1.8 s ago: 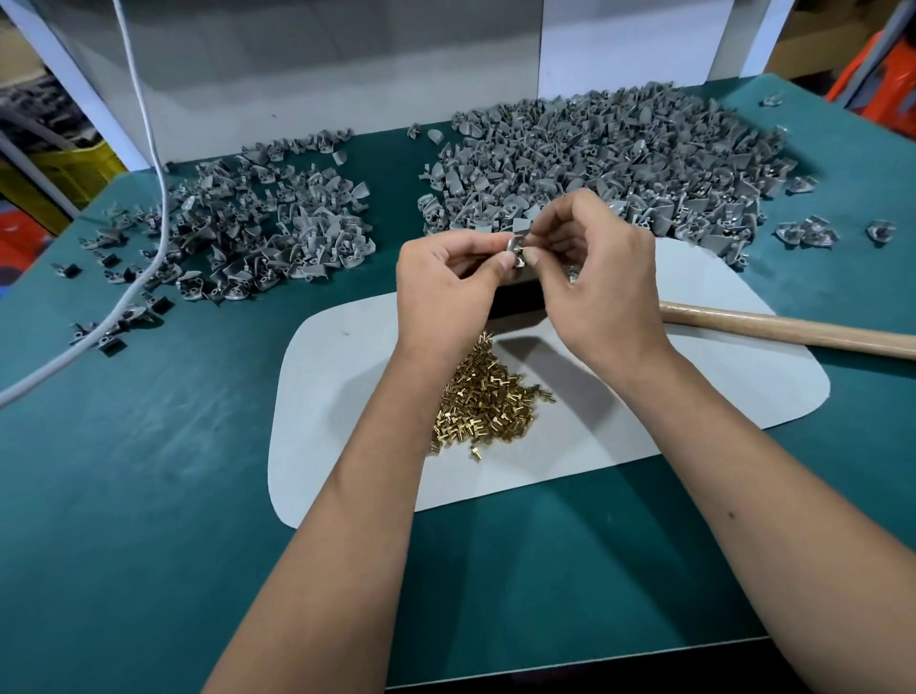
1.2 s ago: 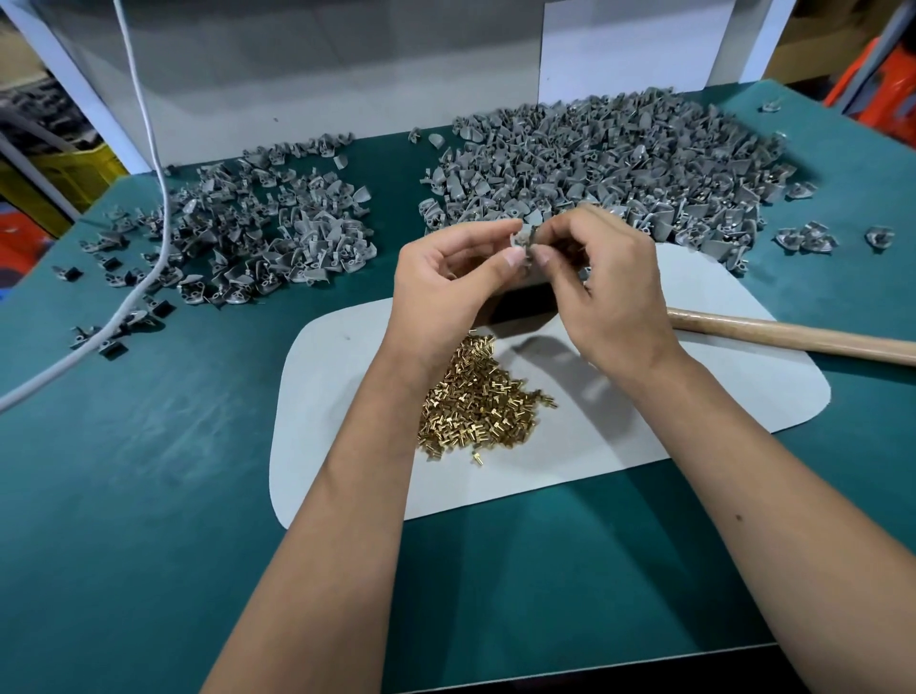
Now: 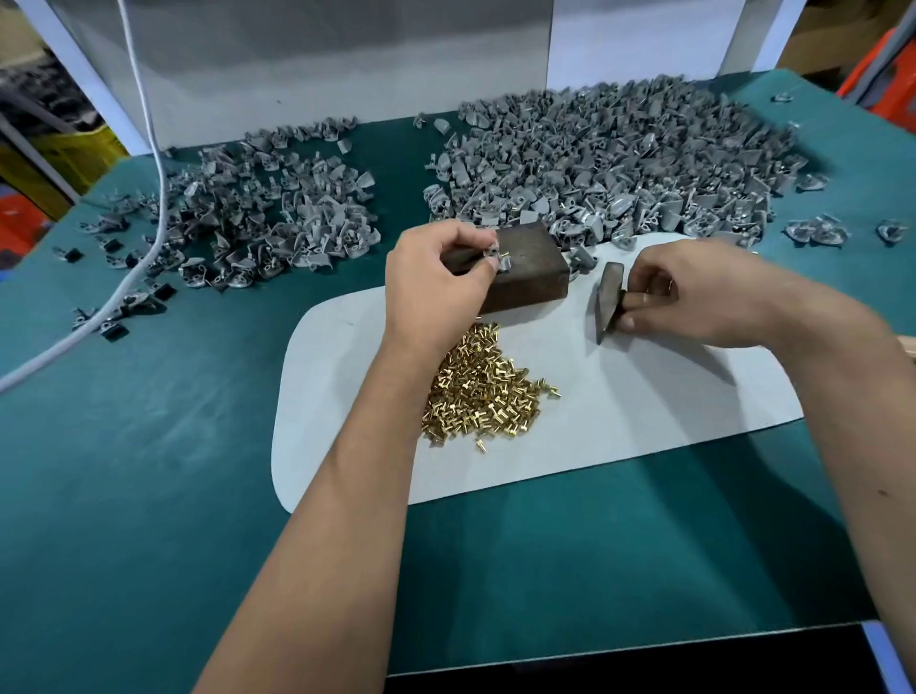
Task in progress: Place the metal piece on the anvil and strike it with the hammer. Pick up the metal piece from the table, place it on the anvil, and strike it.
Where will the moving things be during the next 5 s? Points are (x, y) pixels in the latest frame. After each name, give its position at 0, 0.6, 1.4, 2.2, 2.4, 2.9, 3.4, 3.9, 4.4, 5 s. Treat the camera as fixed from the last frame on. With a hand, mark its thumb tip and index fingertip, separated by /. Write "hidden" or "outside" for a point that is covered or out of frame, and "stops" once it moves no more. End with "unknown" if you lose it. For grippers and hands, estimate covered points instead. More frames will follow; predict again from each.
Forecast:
hammer with wooden handle: (730, 313) (699, 261) (718, 231) (690, 275) (693, 254) (721, 217) (698, 281) (756, 296) (726, 329) (726, 329)
left hand: (492, 262)/(497, 250) (491, 269)/(492, 259) (487, 270)/(488, 260) (487, 268)/(486, 255) (487, 269)/(486, 257) (486, 269)/(485, 257) (485, 270)/(485, 257) (497, 264)/(502, 258) (496, 267)/(501, 259) (335, 272)/(321, 258)
right hand: (622, 322)/(639, 304) (554, 197)/(561, 219) (523, 159)/(531, 176) (521, 203)/(540, 227) (524, 167)/(537, 184) (530, 152)/(545, 172) (518, 205)/(536, 229) (623, 289)/(642, 279) (508, 280)/(498, 249) (481, 220)/(535, 231)

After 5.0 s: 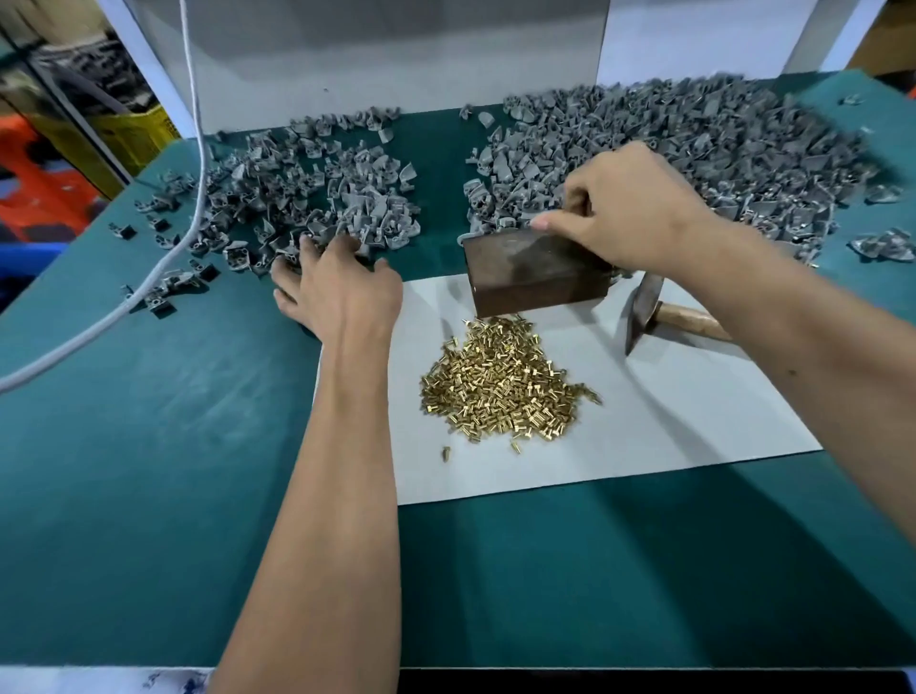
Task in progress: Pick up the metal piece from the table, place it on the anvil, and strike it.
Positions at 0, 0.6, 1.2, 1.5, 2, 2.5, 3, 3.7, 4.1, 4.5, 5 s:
small grey metal piece: hidden hidden (383, 230) (450, 211) (561, 231) (568, 238) (574, 244) (563, 230) (562, 241) (578, 226) (565, 234)
left hand: (375, 262)/(362, 248) (371, 275)/(384, 262) (376, 235)/(394, 234) (452, 228)/(449, 219) (541, 250)/(548, 227) (559, 260)/(559, 235) (565, 261)/(561, 243) (555, 252)/(556, 235) (557, 265)/(558, 246) (574, 267)/(568, 228) (566, 269)/(557, 239)
right hand: (527, 218)/(581, 232) (429, 319)/(436, 311) (458, 362)/(452, 368) (486, 324)/(477, 326) (584, 235)/(578, 223) (582, 235)/(575, 229) (590, 237)/(581, 240) (593, 239)/(584, 226) (580, 239)/(580, 228) (601, 227)/(598, 227) (587, 238)/(581, 237)

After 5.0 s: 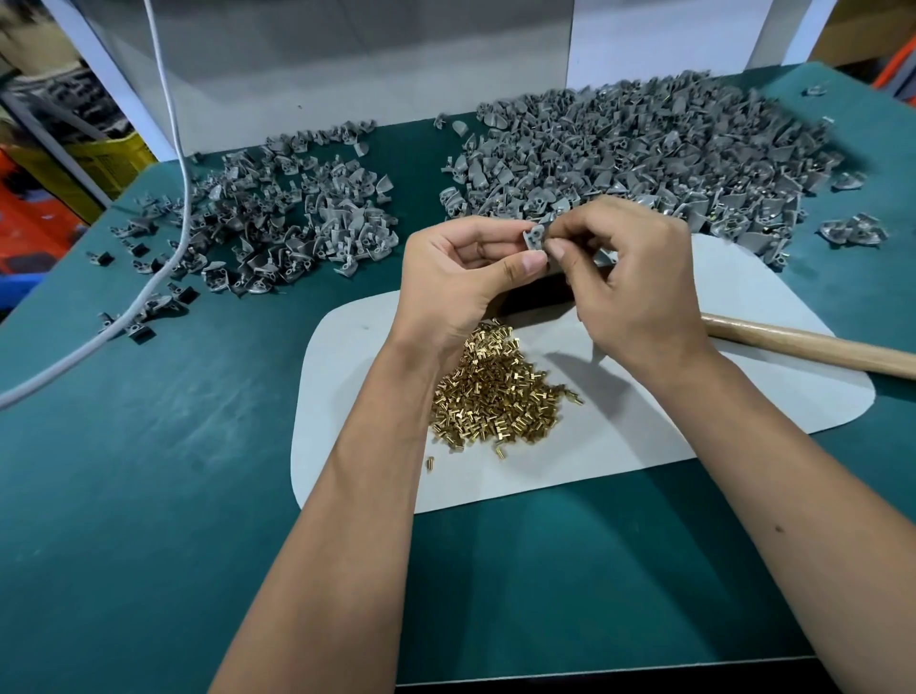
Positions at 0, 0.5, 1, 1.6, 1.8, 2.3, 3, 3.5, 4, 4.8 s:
hammer with wooden handle: (761, 336) (761, 336) (763, 335) (741, 258) (736, 278) (729, 241) (739, 259) (767, 220) (743, 281) (763, 337)
small grey metal piece: (535, 238) (545, 244) (524, 261) (527, 259) (523, 262) (525, 258) (527, 260) (527, 261) (523, 265) (534, 259)
left hand: (539, 272)/(529, 243) (545, 270)/(535, 241) (507, 262)/(510, 253) (513, 267)/(515, 262) (513, 263)/(512, 257) (513, 260)/(511, 254) (510, 268)/(514, 256) (511, 267)/(513, 260) (510, 268)/(513, 257) (522, 271)/(530, 254)
right hand: (556, 240)/(551, 239) (559, 243)/(551, 240) (637, 319)/(655, 313) (579, 168)/(595, 213) (539, 206)/(553, 231) (565, 142)/(572, 171) (563, 166)/(571, 189) (568, 158)/(581, 183) (546, 209)/(562, 229) (621, 319)/(638, 313)

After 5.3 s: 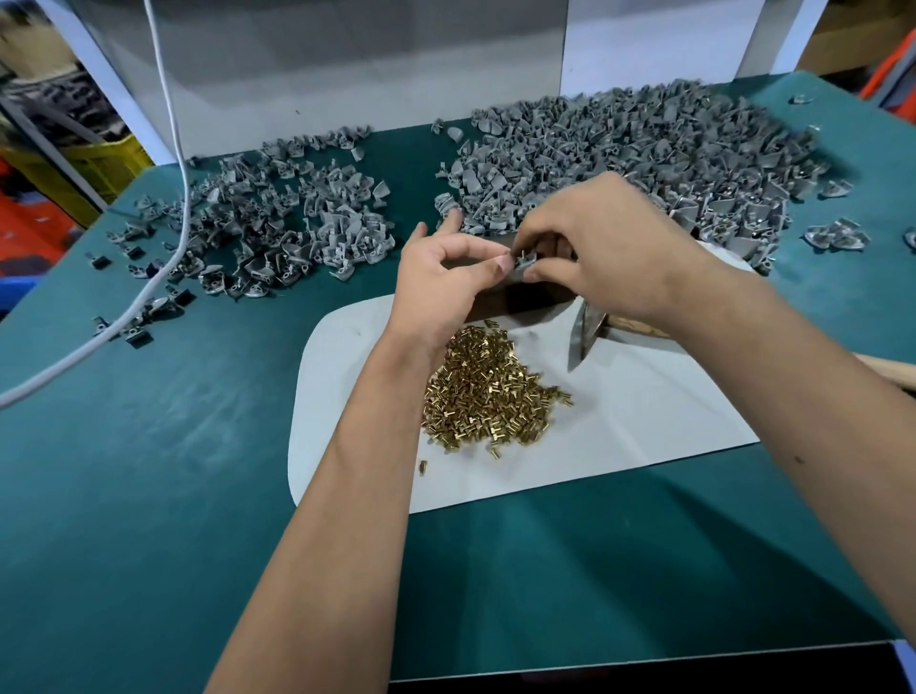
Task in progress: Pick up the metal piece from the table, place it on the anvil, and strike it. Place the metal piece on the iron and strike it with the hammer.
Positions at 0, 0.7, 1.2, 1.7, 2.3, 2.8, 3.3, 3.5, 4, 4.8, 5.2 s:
small grey metal piece: hidden hidden hidden (348, 261) (391, 227) (479, 216) (521, 243) (525, 245) (533, 252) (530, 250) (541, 239)
left hand: (509, 270)/(520, 255) (370, 286)/(377, 275) (347, 289)/(371, 261) (354, 260)/(353, 259) (395, 249)/(393, 224) (484, 238)/(476, 206) (513, 267)/(518, 231) (519, 269)/(521, 232) (529, 278)/(523, 244) (515, 252)/(523, 237) (544, 273)/(536, 236)
right hand: (517, 273)/(510, 253) (513, 225)/(558, 234) (482, 213)/(519, 218) (391, 412)/(396, 402) (450, 361)/(437, 375) (520, 269)/(515, 257) (541, 247)/(553, 216) (542, 254)/(554, 219) (549, 263)/(552, 234) (555, 233)/(550, 232) (565, 230)/(562, 234)

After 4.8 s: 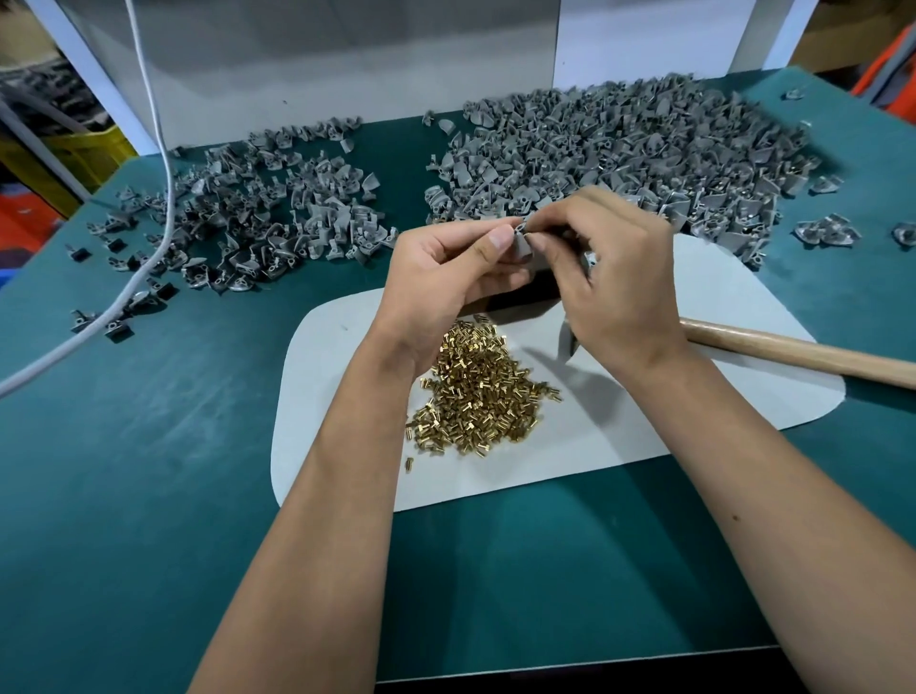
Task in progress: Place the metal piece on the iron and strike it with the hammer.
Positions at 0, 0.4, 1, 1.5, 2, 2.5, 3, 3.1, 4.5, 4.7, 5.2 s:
hammer with wooden handle: (741, 341) (741, 341) (741, 341) (741, 341) (739, 337) (727, 279) (721, 248) (701, 239) (730, 252) (708, 275) (748, 302)
small grey metal piece: (520, 243) (531, 232) (526, 244) (524, 239) (502, 259) (500, 258) (499, 260) (500, 259) (497, 261) (497, 262) (505, 257)
left hand: (504, 245)/(513, 230) (533, 266)/(525, 229) (528, 271)/(528, 238) (528, 260)/(522, 219) (488, 254)/(494, 240) (488, 265)/(493, 252) (482, 266)/(487, 253) (482, 266)/(487, 254) (482, 268)/(488, 256) (484, 267)/(489, 256) (487, 266)/(498, 258)
right hand: (545, 225)/(539, 225) (554, 223)/(551, 227) (549, 243)/(544, 241) (545, 234)/(535, 231) (598, 335)/(614, 315) (588, 188)/(592, 231) (524, 197)/(540, 225) (539, 149)/(542, 180) (521, 196)/(538, 215) (525, 190)/(538, 201) (585, 304)/(588, 296)

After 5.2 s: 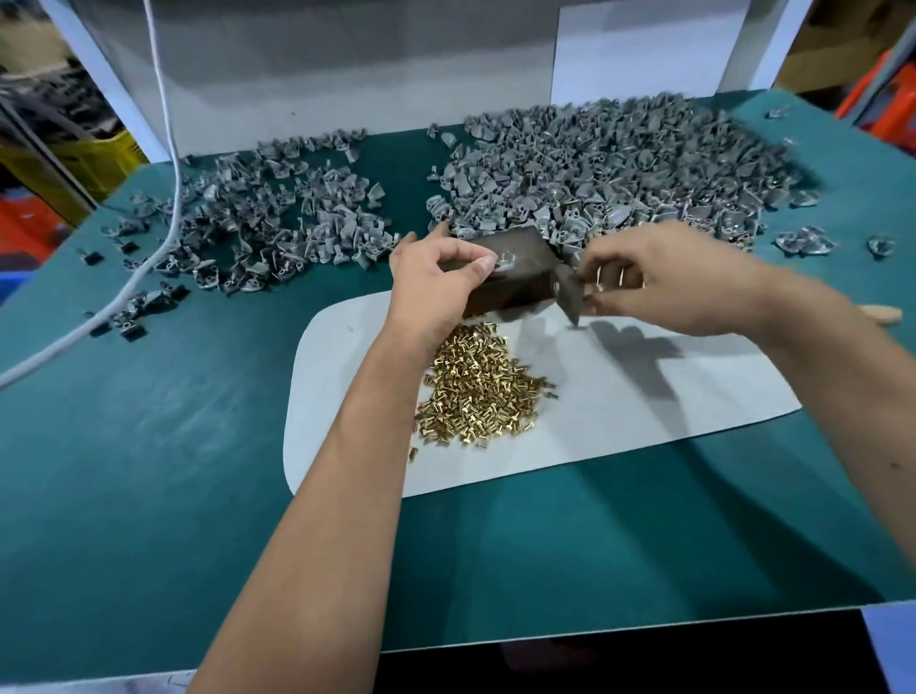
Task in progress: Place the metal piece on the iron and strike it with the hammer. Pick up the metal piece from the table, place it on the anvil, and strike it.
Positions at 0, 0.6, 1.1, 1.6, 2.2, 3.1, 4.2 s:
hammer with wooden handle: (723, 301) (654, 307) stops
small grey metal piece: hidden hidden hidden hidden (330, 262) (449, 212) (506, 245)
left hand: (487, 270)/(497, 263) (490, 267)/(499, 258) (374, 270)/(387, 252) (380, 279)/(390, 264) (323, 269)/(341, 241) (462, 230)/(439, 201) (518, 273)/(498, 242)
right hand: (579, 306)/(582, 299) (500, 276)/(500, 252) (502, 233)/(539, 237) (521, 212)/(573, 218) (415, 466)/(401, 452) (529, 243)/(519, 240) (522, 241)/(515, 239)

